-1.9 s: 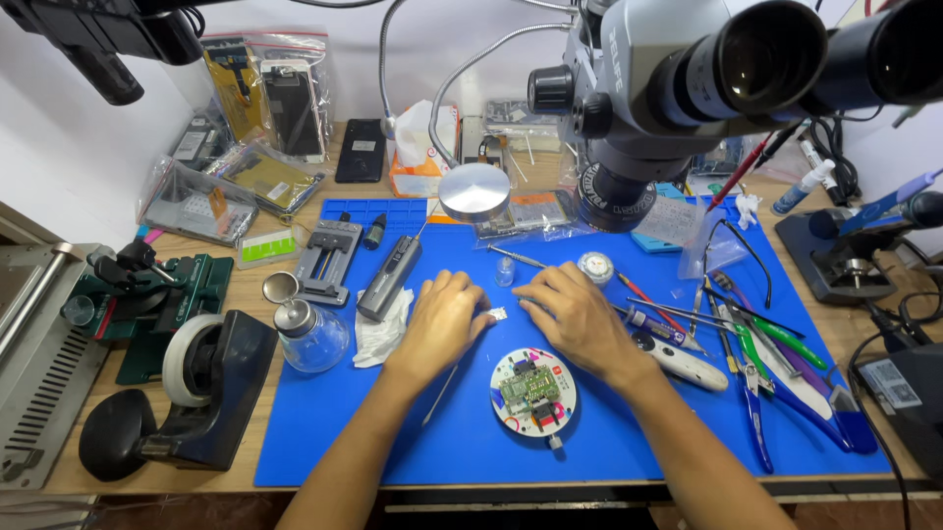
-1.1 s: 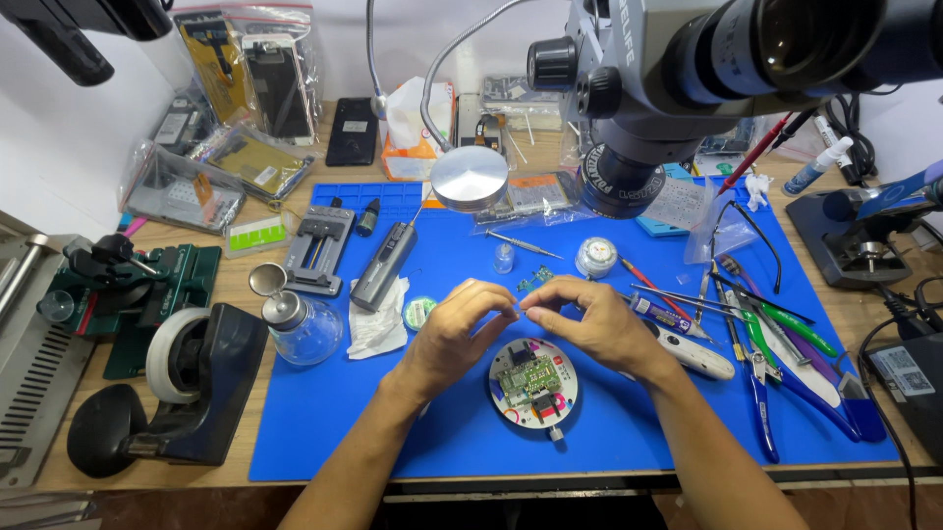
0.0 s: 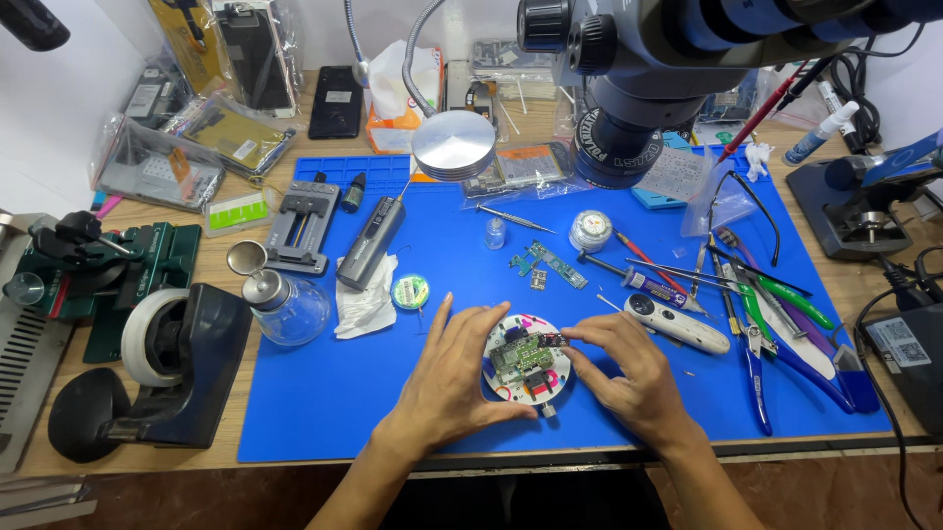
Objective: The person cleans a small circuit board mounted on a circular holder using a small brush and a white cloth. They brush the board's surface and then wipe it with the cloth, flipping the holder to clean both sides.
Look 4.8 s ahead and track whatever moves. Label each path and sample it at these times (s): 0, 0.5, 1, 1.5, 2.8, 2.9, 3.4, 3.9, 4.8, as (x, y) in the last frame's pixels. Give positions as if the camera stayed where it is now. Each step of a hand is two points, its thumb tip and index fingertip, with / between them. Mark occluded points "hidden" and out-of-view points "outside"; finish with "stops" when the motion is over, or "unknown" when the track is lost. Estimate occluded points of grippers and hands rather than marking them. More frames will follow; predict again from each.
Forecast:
round white holder with circuit board: (526, 359) (525, 357) (528, 357) (529, 356) (526, 359) (523, 354) (513, 341) (456, 275) (451, 270)
small rectangular metal shield: (550, 340) (569, 316) hidden hidden (566, 327) (567, 327) stops
left hand: (538, 422)/(507, 306) (547, 421)/(510, 305) (552, 400)/(510, 307) (551, 403)/(509, 309) (543, 407)/(508, 315) (536, 401)/(507, 310) (534, 382)/(489, 301) (452, 313)/(423, 257) (537, 289)/(538, 270)
right hand: (566, 354)/(566, 332) (583, 330)/(583, 312) (578, 341)/(562, 319) (579, 340)/(563, 322) (577, 333)/(581, 320) (578, 333)/(582, 314) (643, 317)/(650, 295) (630, 328)/(632, 308) (572, 281)/(579, 265)

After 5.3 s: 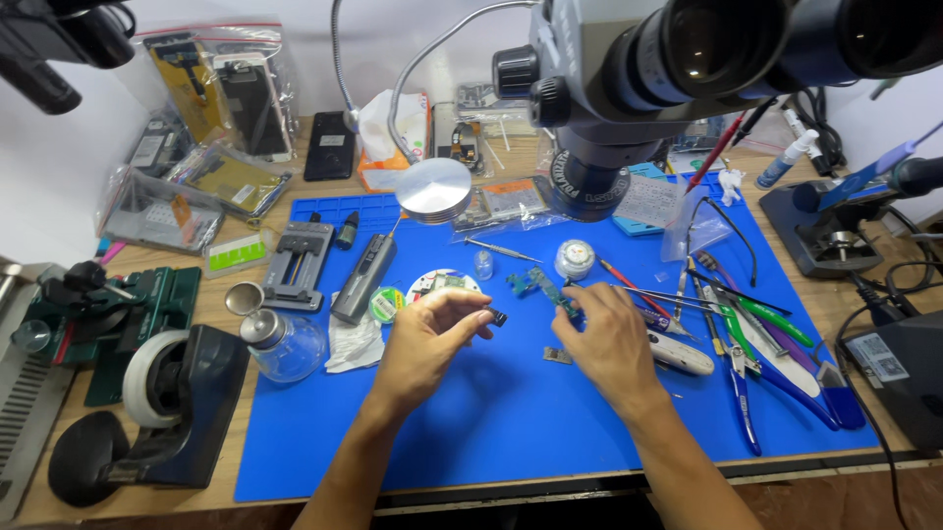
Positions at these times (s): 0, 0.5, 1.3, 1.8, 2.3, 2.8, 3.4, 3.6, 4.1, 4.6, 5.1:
round white holder with circuit board: (443, 294) (443, 294) (443, 294) (445, 306) (451, 325) (453, 336) (454, 333) (442, 344) stops
small patterned metal shield: (497, 317) (471, 359) (525, 334) (525, 324) stops
teal L-shaped circuit board: (547, 287) (514, 362) (511, 365) (511, 365) (514, 362) (520, 346) (543, 352) (550, 354) (525, 347) (534, 319) (526, 302)
long white cotton swab: (422, 419) (422, 419) (422, 419) (418, 410) (414, 402) (411, 394) (378, 387) (374, 389) (363, 397) (351, 406) (351, 406)
left hand: (491, 317)/(491, 300) (457, 368)/(462, 343) (466, 377)/(463, 339) (453, 362)/(441, 267) (484, 358)/(444, 283) (438, 392)/(410, 367) (383, 389)/(377, 394) (378, 379)/(375, 367) (445, 391)/(401, 342) (460, 385)/(404, 321) (459, 393)/(403, 325)
right hand: (561, 308)/(566, 294) (537, 392)/(536, 365) (532, 351)/(536, 331) (534, 339)/(533, 327) (527, 384)/(538, 370) (533, 370)/(533, 349) (446, 385)/(450, 281) (436, 395)/(433, 299) (545, 362)/(546, 329) (555, 331)/(564, 321) (650, 361)/(654, 329)

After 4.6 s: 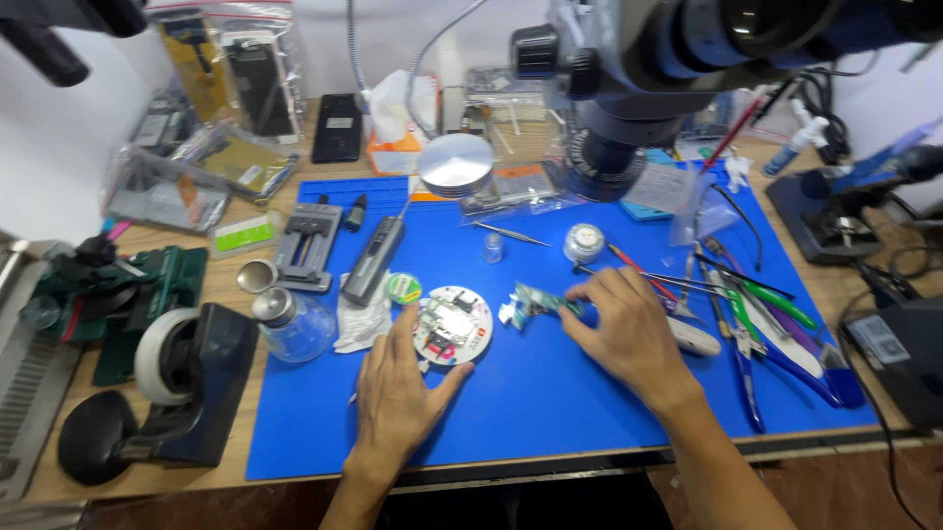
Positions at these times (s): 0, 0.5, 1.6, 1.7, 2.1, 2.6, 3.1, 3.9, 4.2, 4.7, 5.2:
round white holder with circuit board: (452, 325) (450, 330) (470, 348) (471, 348) (480, 352) stops
white handheld rotary tool: (684, 336) (668, 323) (645, 251) stops
blue-handled cutters: (763, 368) (763, 368) (757, 358) (755, 359) (781, 286) (772, 287) stops
small clear dropper bottle: (492, 247) (492, 247) (492, 247) (492, 247) (492, 247) (492, 247) (485, 251) (454, 343) (440, 340) (437, 350) (436, 353)
pink-handled toothbrush: (768, 311) (768, 311) (768, 311) (768, 311) (768, 311) (768, 311) (768, 311) (768, 311) (766, 284) (762, 240) (742, 286)
left hand: (469, 366)/(412, 303) (468, 373)/(411, 307) (467, 375)/(435, 317) (469, 376)/(437, 318) (431, 350)/(420, 322) (370, 339)/(358, 317) (452, 363)/(434, 324) (459, 361)/(450, 327) (448, 356)/(432, 324) (448, 362)/(445, 322) (446, 365)/(448, 324)
right hand: (562, 311)/(571, 301) (655, 340)/(658, 309) (737, 381)/(779, 337) (737, 380)/(776, 341) (763, 297)/(799, 269) (645, 293)/(640, 266) (476, 260)/(490, 246) (532, 348)/(531, 329) (734, 253)/(741, 261) (753, 232)/(763, 235) (728, 279)/(752, 276)

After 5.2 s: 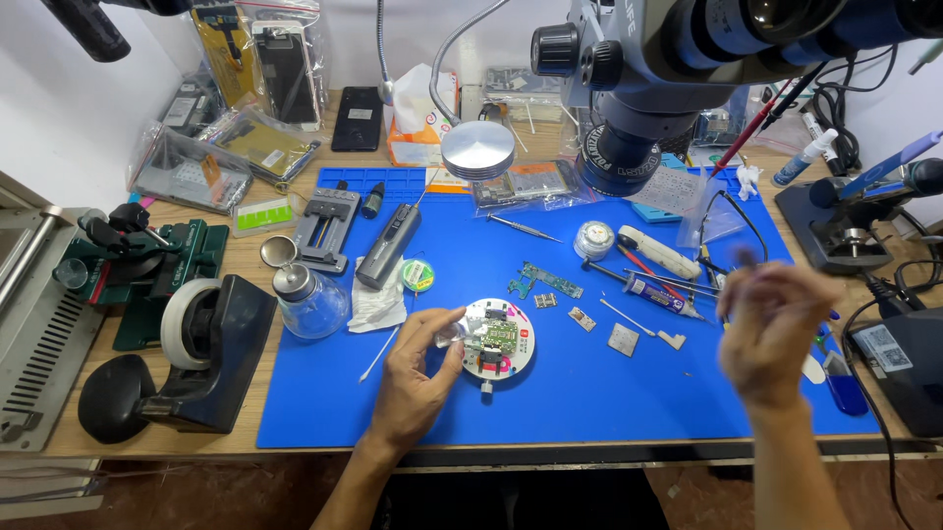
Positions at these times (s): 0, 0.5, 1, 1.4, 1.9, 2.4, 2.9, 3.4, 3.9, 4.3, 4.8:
pink-handled toothbrush: (756, 283) (583, 325) (562, 328) (541, 339) (576, 324) (553, 329) (535, 345) (543, 333) stops
left hand: (460, 345)/(464, 306) (469, 356)/(476, 327) (473, 357)/(479, 329) (450, 341)/(451, 311) (465, 348)/(467, 323) (464, 346)/(470, 320) (447, 335)/(448, 308) (446, 337)/(450, 310) (473, 352)/(477, 324) (455, 339)/(459, 314) (455, 340)/(460, 314)
right hand: (742, 277)/(766, 274) (586, 344)/(574, 318) (571, 344)/(566, 333) (553, 351)/(550, 342) (585, 338)/(580, 324) (568, 343)/(563, 329) (546, 358)/(543, 351) (559, 345)/(555, 340) (574, 347)/(568, 334) (563, 346)/(559, 335) (565, 345)/(559, 339)

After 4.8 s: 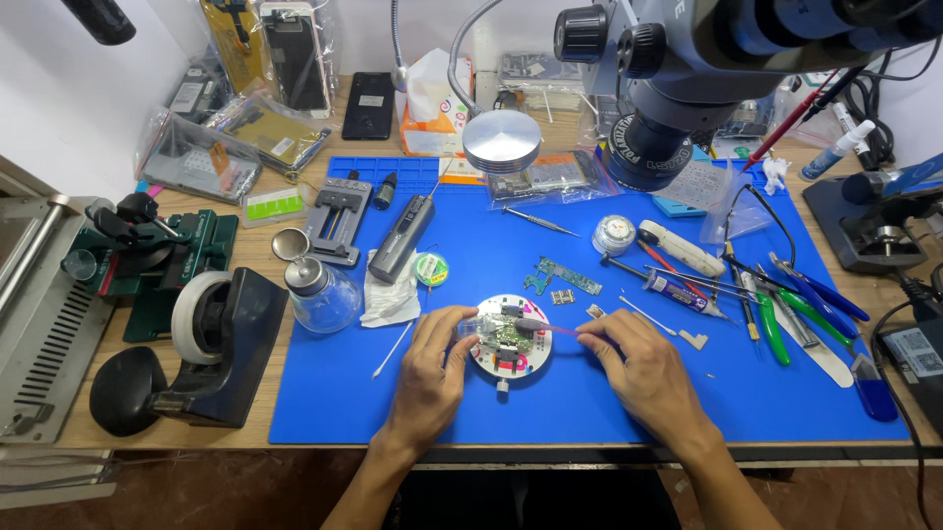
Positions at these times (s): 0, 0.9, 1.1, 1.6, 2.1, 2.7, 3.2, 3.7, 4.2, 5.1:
small clear dropper bottle: (469, 327) (460, 322) (470, 327) (478, 332) (485, 338) (465, 323) (463, 322) (466, 324) (462, 328) (479, 333)
pink-handled toothbrush: (569, 331) (549, 344) (576, 328) (575, 334) (578, 334) (566, 336) (552, 345) (573, 333) (573, 341) (583, 331)
left hand: (470, 337)/(475, 311) (464, 333)/(464, 304) (473, 339)/(476, 313) (480, 341)/(484, 317) (489, 350)/(493, 326) (467, 332)/(470, 307) (465, 331)/(467, 304) (469, 334)/(471, 306) (471, 336)/(473, 308) (480, 344)/(485, 317)
right hand: (582, 343)/(576, 337) (556, 355)/(558, 350) (588, 338)/(585, 337) (586, 345)/(580, 339) (592, 346)/(584, 338) (579, 349)/(574, 340) (558, 356)/(556, 348) (585, 347)/(581, 339) (584, 355)/(581, 346) (593, 344)/(588, 333)

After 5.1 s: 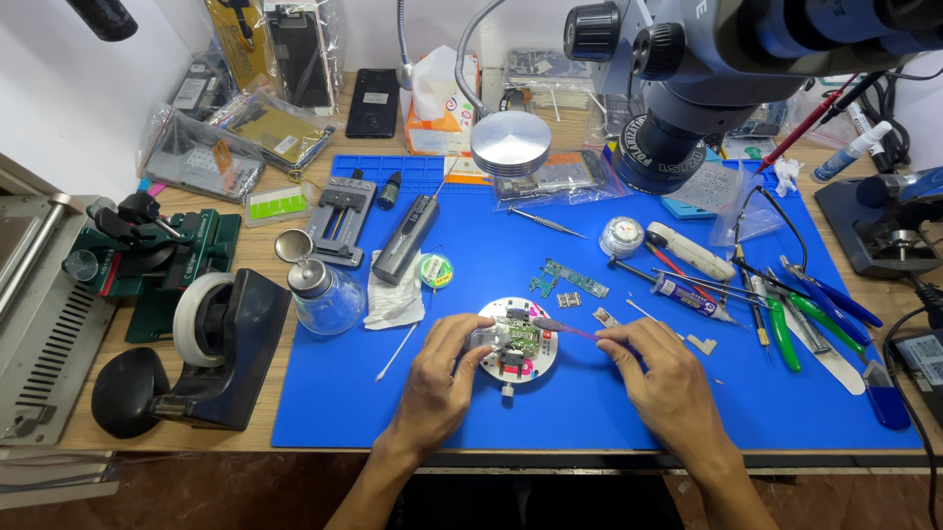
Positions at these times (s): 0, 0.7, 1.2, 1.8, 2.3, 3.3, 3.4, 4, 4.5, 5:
round white holder with circuit board: (516, 340) (516, 340) (516, 340) (516, 340) (516, 340) (516, 340) (516, 340) (516, 337) (548, 352) (560, 353)
small clear dropper bottle: (485, 337) (458, 322) stops
pink-handled toothbrush: (591, 336) (566, 351) (562, 353) (561, 355) (559, 352) (562, 345) (567, 327) (605, 317) (624, 312) (628, 315)
left hand: (486, 348)/(491, 321) (468, 332)/(462, 304) (463, 334)/(449, 306) (462, 334)/(452, 299) (464, 334)/(453, 300) (435, 349)/(426, 316) (438, 347)/(430, 327) (558, 365)/(488, 338) (573, 397)/(511, 326) (568, 406)/(531, 326)
right hand: (601, 349)/(596, 337) (575, 366)/(573, 356) (583, 372)/(577, 356) (572, 371)/(567, 359) (568, 366)/(566, 356) (568, 359)/(568, 352) (567, 335)/(569, 329) (606, 325)/(605, 313) (627, 323)/(628, 311) (629, 321)/(630, 310)

